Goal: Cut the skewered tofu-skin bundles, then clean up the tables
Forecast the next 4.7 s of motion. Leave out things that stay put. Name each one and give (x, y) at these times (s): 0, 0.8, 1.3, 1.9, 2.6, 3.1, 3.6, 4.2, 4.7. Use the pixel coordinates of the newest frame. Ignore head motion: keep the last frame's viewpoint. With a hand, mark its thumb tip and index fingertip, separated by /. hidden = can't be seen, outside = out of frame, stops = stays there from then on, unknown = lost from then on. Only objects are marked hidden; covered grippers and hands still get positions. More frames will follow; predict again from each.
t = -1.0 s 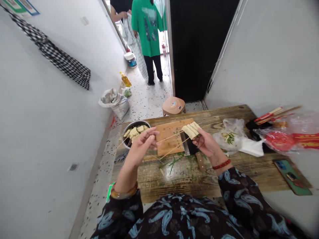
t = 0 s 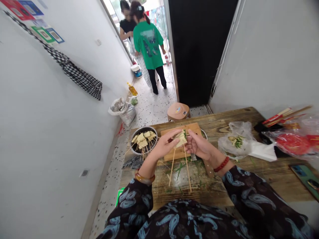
cleaver with wooden handle: (200, 158) (200, 158) (200, 158) (200, 158) (200, 158) (200, 158) (200, 158) (200, 158) (196, 149)
skewered tofu-skin bundle: (181, 139) (183, 133) (185, 138) (183, 139) (181, 140) (185, 145) (183, 144) (183, 144) (178, 141)
left hand: (180, 140)/(184, 131) (181, 133)/(186, 133) (183, 133)/(186, 140) (182, 136)/(184, 135) (182, 141)/(181, 141) (185, 140)/(186, 141) (184, 141)/(182, 142) (183, 139)/(182, 141) (178, 139)/(178, 141)
right hand: (187, 131)/(182, 141) (186, 133)/(184, 141) (189, 131)/(185, 130) (187, 132)/(186, 133) (182, 131)/(178, 130) (183, 131)/(180, 134) (187, 138)/(184, 137) (189, 140)/(187, 139) (209, 166)/(209, 162)

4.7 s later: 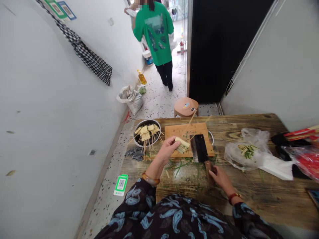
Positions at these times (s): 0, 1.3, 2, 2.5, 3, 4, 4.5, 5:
cleaver with wooden handle: (200, 151) (212, 159) (209, 161) (207, 162) (207, 163) (210, 158) (212, 156) hidden
skewered tofu-skin bundle: (182, 145) (181, 131) (177, 143) (174, 143) (151, 129) (150, 128) hidden hidden
left hand: (183, 142)/(182, 143) (179, 133)/(180, 131) (175, 154)/(175, 154) (183, 155)/(183, 159) (158, 136)/(159, 138) (156, 135)/(153, 131) unknown
right hand: (211, 171)/(212, 167) (220, 179)/(221, 181) (216, 178)/(218, 183) (215, 181)/(216, 182) (214, 181)/(216, 183) unknown

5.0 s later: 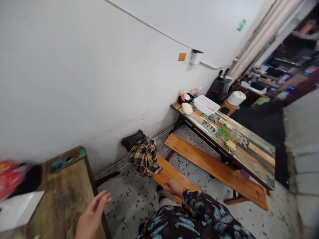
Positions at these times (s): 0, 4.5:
left hand: (106, 198)/(106, 194) outside
right hand: (169, 185)/(168, 187) outside

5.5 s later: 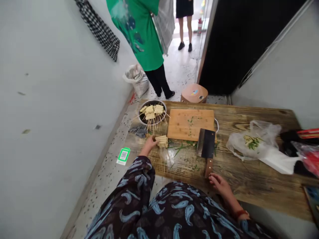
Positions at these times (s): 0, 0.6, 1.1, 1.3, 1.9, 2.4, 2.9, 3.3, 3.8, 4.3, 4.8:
cleaver with wooden handle: (207, 146) (208, 148) (207, 146) (207, 146) (221, 146) (226, 145) (220, 133) (214, 127) (211, 127) (210, 127) (208, 127)
skewered tofu-skin bundle: (161, 140) (163, 142) (172, 137) (185, 130) (202, 136) (199, 126) (200, 126) (199, 126) (198, 126) (198, 127) hidden
left hand: (159, 141)/(157, 137) (166, 154)/(164, 155) (171, 147)/(170, 150) (181, 140)/(180, 142) (192, 134)/(191, 134) (199, 116)/(201, 117) (201, 134)/(199, 123) (203, 137)/(200, 124) stops
right hand: (211, 177)/(210, 176) (208, 168)/(212, 167) (207, 167)/(210, 166) (210, 165)/(213, 163) (220, 163)/(221, 167) (228, 163)/(229, 166) (226, 151)/(226, 148) (221, 144)/(220, 142) (220, 143)/(219, 140) (218, 143)/(217, 141) (216, 143)/(216, 142)

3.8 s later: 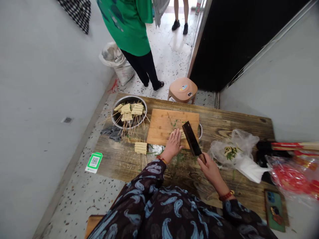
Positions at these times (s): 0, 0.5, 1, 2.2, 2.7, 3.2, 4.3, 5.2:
cleaver with wooden handle: (192, 141) (191, 141) (189, 140) (205, 142) (207, 146) (206, 149) (187, 137) (185, 135)
right hand: (199, 160)/(199, 154) (197, 159)/(197, 155) (195, 158)/(195, 155) (209, 162)/(208, 158) (209, 167)/(209, 163) (207, 169)/(207, 166) (188, 155)/(189, 152) (186, 153)/(188, 151)

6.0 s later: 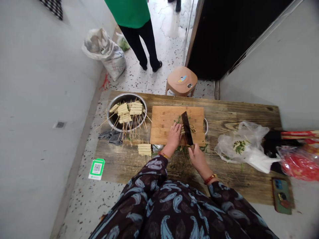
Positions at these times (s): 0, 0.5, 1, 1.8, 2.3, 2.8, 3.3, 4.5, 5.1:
cleaver with wooden handle: (187, 130) (208, 134) (208, 150) (194, 151) (191, 151) (189, 151) (196, 151) (207, 142) (205, 143)
skewered tofu-skin bundle: (181, 130) (178, 130) (178, 131) (121, 112) stops
skewered tofu-skin bundle: (145, 149) (145, 149) (145, 149) (145, 149) (145, 149) (145, 149) (158, 150) (187, 131) (185, 133)
left hand: (182, 134)/(182, 126) (177, 143)/(177, 142) (189, 151)/(189, 152) (126, 130)/(126, 133) (120, 149)/(120, 147) (143, 166)/(142, 169) (151, 165)/(153, 168) (189, 140)/(186, 128) (185, 139)/(186, 131)
right hand: (191, 149)/(191, 147) (209, 154)/(209, 154) (211, 171)/(211, 172) (197, 172)/(199, 172) (193, 170)/(196, 170) (192, 171)/(194, 168) (199, 173)/(201, 171) (215, 165)/(213, 158) (213, 165)/(211, 159)

